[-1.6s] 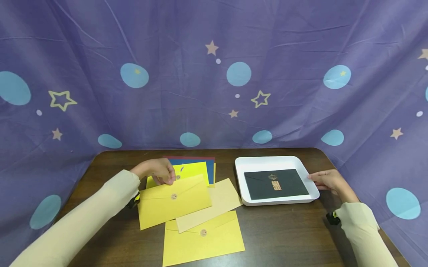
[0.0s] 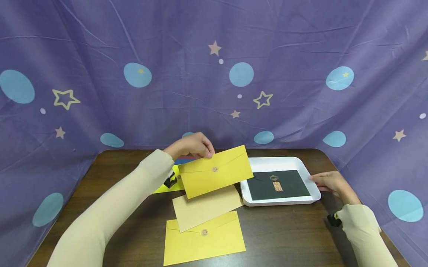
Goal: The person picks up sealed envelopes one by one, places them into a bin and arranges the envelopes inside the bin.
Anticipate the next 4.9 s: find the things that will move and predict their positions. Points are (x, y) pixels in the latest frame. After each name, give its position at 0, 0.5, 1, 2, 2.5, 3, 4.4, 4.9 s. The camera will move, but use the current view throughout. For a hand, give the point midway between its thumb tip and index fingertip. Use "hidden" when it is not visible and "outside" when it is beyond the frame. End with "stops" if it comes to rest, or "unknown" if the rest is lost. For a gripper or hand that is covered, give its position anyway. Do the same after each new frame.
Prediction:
golden yellow envelope with round seal: (216, 172) (234, 168) (253, 160) (275, 163) (274, 172) (274, 175) (273, 184) (272, 184)
left hand: (208, 156) (224, 152) (238, 147) (261, 150) (266, 158) (267, 160) (265, 168) (259, 168)

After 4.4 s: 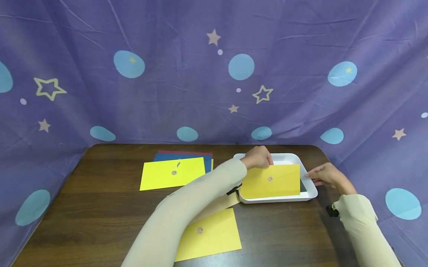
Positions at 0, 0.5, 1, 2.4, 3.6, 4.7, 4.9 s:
left hand: (263, 166) (257, 166) (250, 165) (250, 165) (232, 152) (175, 154) (166, 154)

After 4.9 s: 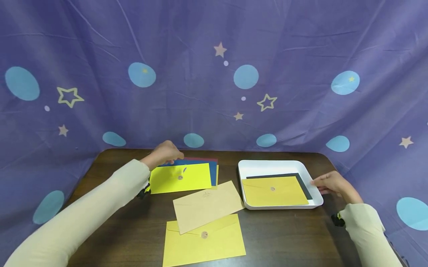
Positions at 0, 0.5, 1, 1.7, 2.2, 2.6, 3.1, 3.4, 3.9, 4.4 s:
bright lemon yellow envelope with feather mark: (180, 178) (180, 178) (180, 178) (180, 178) (183, 179) (183, 179) (182, 179) (184, 178) (188, 176) (190, 175)
left hand: (174, 158) (162, 161) unknown

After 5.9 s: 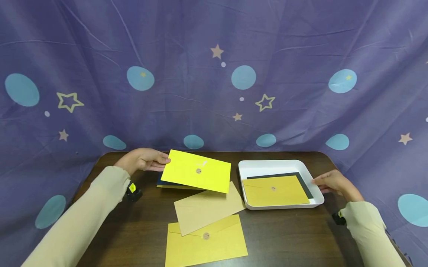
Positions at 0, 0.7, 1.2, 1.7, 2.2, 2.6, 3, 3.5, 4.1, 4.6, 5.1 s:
bright lemon yellow envelope with feather mark: (197, 171) (216, 164) (225, 169) (227, 172) (234, 176) (241, 179) (247, 179) (252, 182) (258, 184) (266, 183) (271, 181)
left hand: (164, 160) (183, 156) (190, 157) (195, 160) (203, 163) (212, 166) (218, 167) (223, 172) (229, 177) (237, 176) (243, 176)

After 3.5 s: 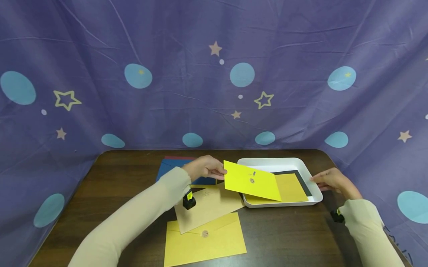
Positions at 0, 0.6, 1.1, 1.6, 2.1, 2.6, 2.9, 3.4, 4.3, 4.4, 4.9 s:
bright lemon yellow envelope with feather mark: (251, 180) (257, 182) (265, 181) (270, 180) (274, 179) (278, 178) (281, 179) (280, 181) (279, 184) stops
left hand: (221, 170) (228, 175) (236, 174) (241, 174) (244, 173) (246, 170) (248, 171) (245, 172) stops

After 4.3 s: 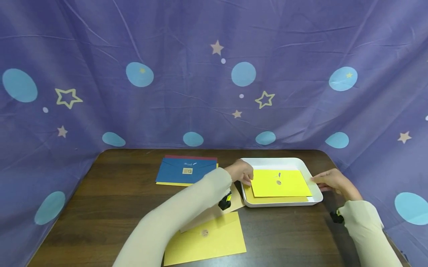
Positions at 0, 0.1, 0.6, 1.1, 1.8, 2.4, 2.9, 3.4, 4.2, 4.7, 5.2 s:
tan paper envelope: (212, 211) (212, 211) (212, 211) (212, 211) (212, 211) (212, 211) (212, 211) (209, 207) (210, 206) (209, 205) (208, 202)
left hand: (243, 174) (243, 175) (245, 174) (234, 177) (205, 186) (183, 197) (177, 204) stops

